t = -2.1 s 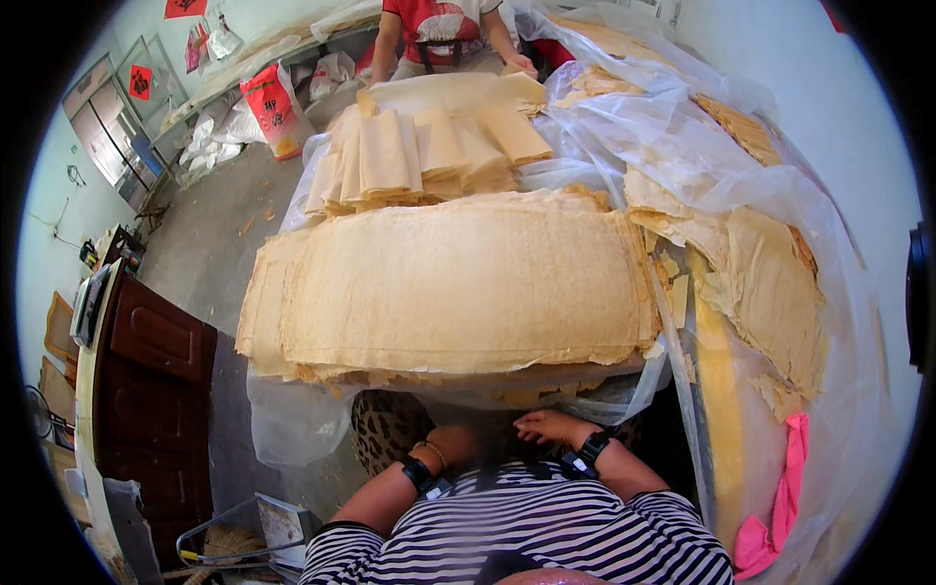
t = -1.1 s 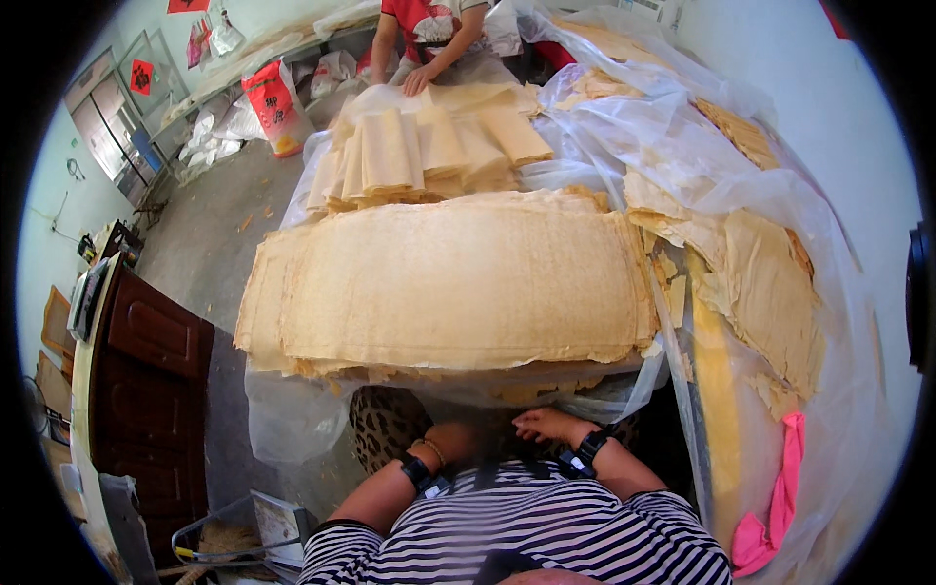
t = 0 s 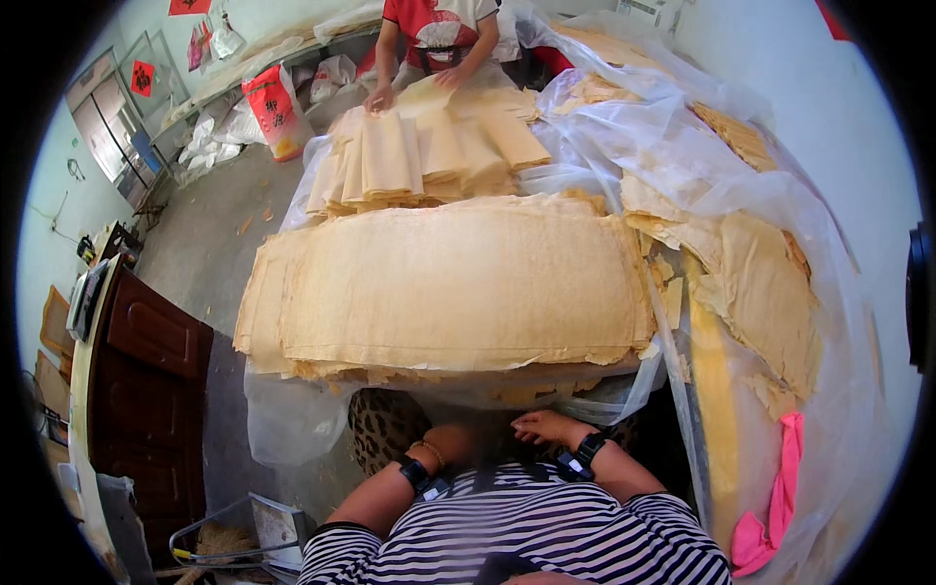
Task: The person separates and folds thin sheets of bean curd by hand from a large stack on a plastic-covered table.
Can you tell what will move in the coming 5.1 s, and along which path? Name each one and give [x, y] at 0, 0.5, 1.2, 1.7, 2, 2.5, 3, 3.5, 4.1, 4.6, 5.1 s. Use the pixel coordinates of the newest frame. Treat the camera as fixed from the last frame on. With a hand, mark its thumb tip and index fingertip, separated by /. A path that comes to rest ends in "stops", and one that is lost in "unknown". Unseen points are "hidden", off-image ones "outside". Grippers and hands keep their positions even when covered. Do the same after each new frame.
left hand: [473, 448]/[472, 445] [474, 449]/[470, 447] [470, 451]/[465, 449] [473, 447]/[465, 446] [471, 447]/[467, 444] [473, 452]/[465, 447] [466, 448]/[463, 441] [468, 449]/[466, 441] [462, 448]/[462, 438] [465, 457]/[462, 446] [449, 465]/[446, 451]

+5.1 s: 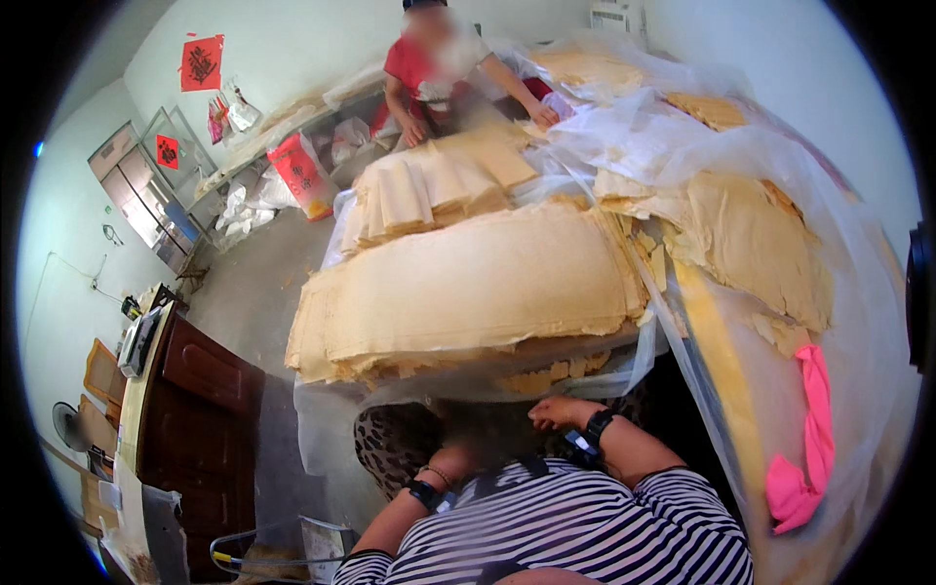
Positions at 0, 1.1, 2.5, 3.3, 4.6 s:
large rectangular bean curd sheet: [472, 282] [472, 282] [472, 282] [494, 295] [467, 269]
left hand: [483, 463]/[481, 452] [492, 461]/[489, 454] [375, 409]/[379, 397] [553, 322]/[556, 299] [408, 206]/[414, 209]
right hand: [527, 414]/[528, 419] [533, 421]/[531, 421] [651, 323]/[648, 314] [634, 304]/[617, 305] [500, 293]/[504, 271]

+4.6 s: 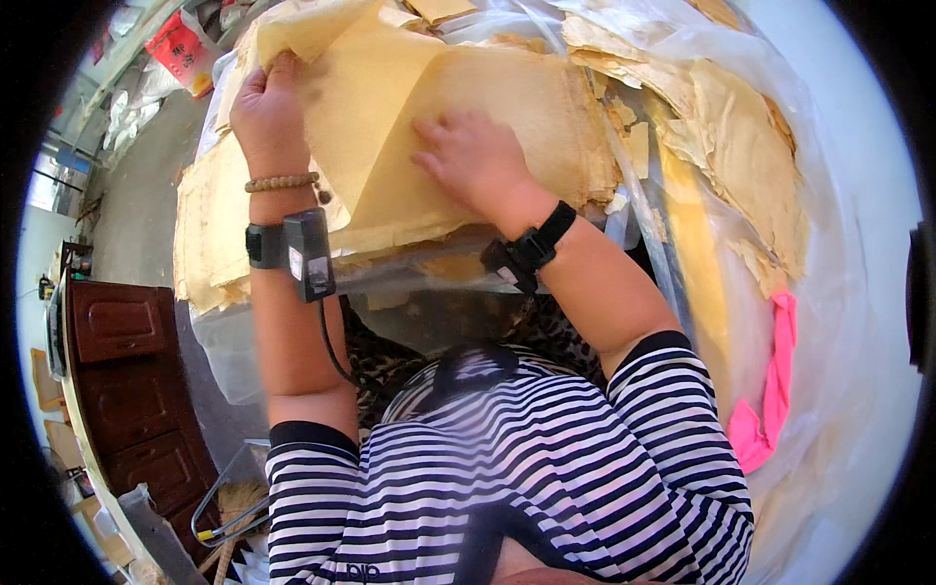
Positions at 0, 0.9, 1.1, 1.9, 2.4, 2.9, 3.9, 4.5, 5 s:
large rectangular bean curd sheet: [373, 124] [291, 128] [246, 143] [213, 162] [187, 174] [138, 226] [142, 243] [417, 142] [439, 138]
left hand: [283, 52]/[294, 55] [181, 65]/[191, 64] [109, 117]/[118, 113] [72, 165]/[78, 159] [51, 218]/[54, 219] [37, 340]/[45, 334] [228, 84]/[227, 77] [438, 221]/[440, 207] [406, 205]/[418, 186]
right hand: [421, 158]/[427, 127] [408, 113]/[412, 83] [405, 114]/[409, 84] [305, 149]/[304, 132] [295, 142]/[300, 124] [295, 147]/[298, 124] [347, 157]/[336, 140] [637, 149]/[598, 129] [602, 128]/[612, 108]

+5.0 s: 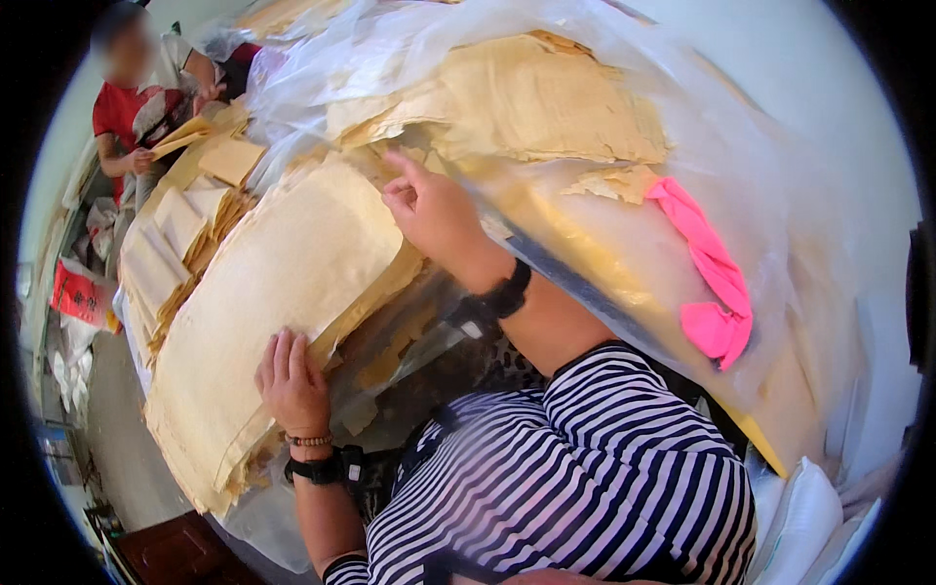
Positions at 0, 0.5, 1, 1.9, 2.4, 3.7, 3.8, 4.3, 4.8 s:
torn bean curd sheet piece: [534, 102] [532, 91] [525, 93] [527, 79] [676, 27] [261, 309] [251, 320] stops
left hand: [302, 352]/[300, 333] [302, 351]/[298, 333] [301, 351]/[298, 333] [538, 161]/[538, 131] [541, 156]/[533, 128] [203, 384]/[180, 362] [196, 392]/[173, 369] [242, 350]/[227, 330] [233, 347]/[212, 328]
right hand: [395, 191]/[395, 167] [471, 131]/[494, 112] [486, 96]/[500, 91] [540, 75]/[528, 49] outside [257, 353]/[238, 329] [250, 365]/[231, 339] [262, 356]/[237, 332] [265, 337]/[248, 304]

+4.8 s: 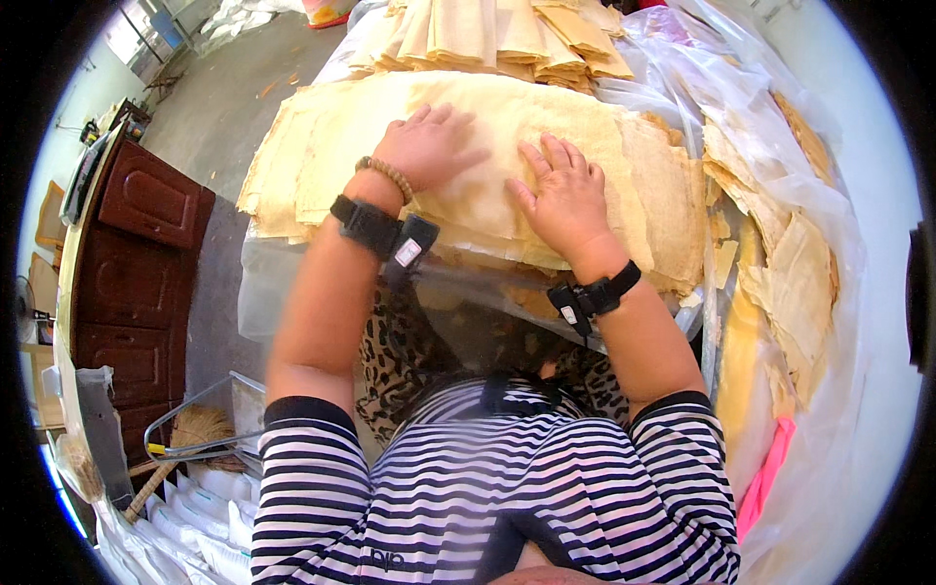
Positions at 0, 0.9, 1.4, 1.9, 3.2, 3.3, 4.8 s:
large rectangular bean curd sheet: [453, 234] [406, 198] [404, 190] [449, 141] [602, 182] [602, 180] [532, 170]
left hand: [480, 153]/[471, 118] [323, 222]/[336, 207] [327, 219]/[324, 206] [322, 113]/[334, 106] [546, 150]/[570, 131] [546, 151]/[570, 132] [430, 113]/[432, 70]
right hand: [515, 182]/[528, 146] [559, 177]/[561, 143] unknown

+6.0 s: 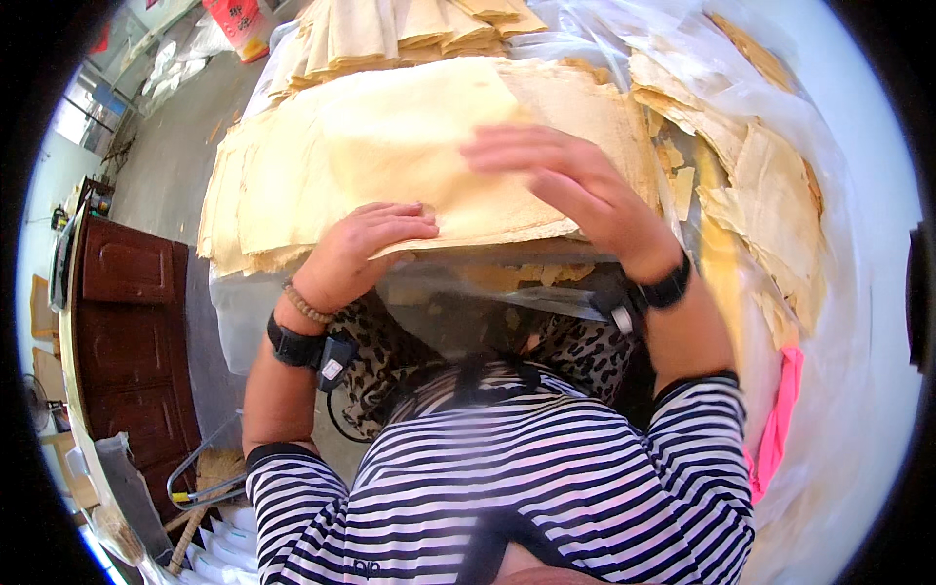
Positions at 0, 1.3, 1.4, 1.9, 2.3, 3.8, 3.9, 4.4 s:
large rectangular bean curd sheet: [431, 161] [424, 149] [421, 150] [437, 151] [423, 148] outside outside outside
left hand: [400, 251]/[434, 226] [371, 186]/[349, 133] [364, 183]/[359, 129] [361, 204]/[365, 189] [351, 180]/[337, 167] [427, 13]/[424, 17] [427, 2]/[426, 13] [460, 243]/[474, 235]
right hand: [532, 172]/[494, 164] [458, 206]/[437, 165] [460, 199]/[443, 157] [527, 149]/[514, 136] [500, 113]/[518, 115] [642, 185]/[637, 178] [634, 197]/[628, 189] [614, 246]/[608, 240]

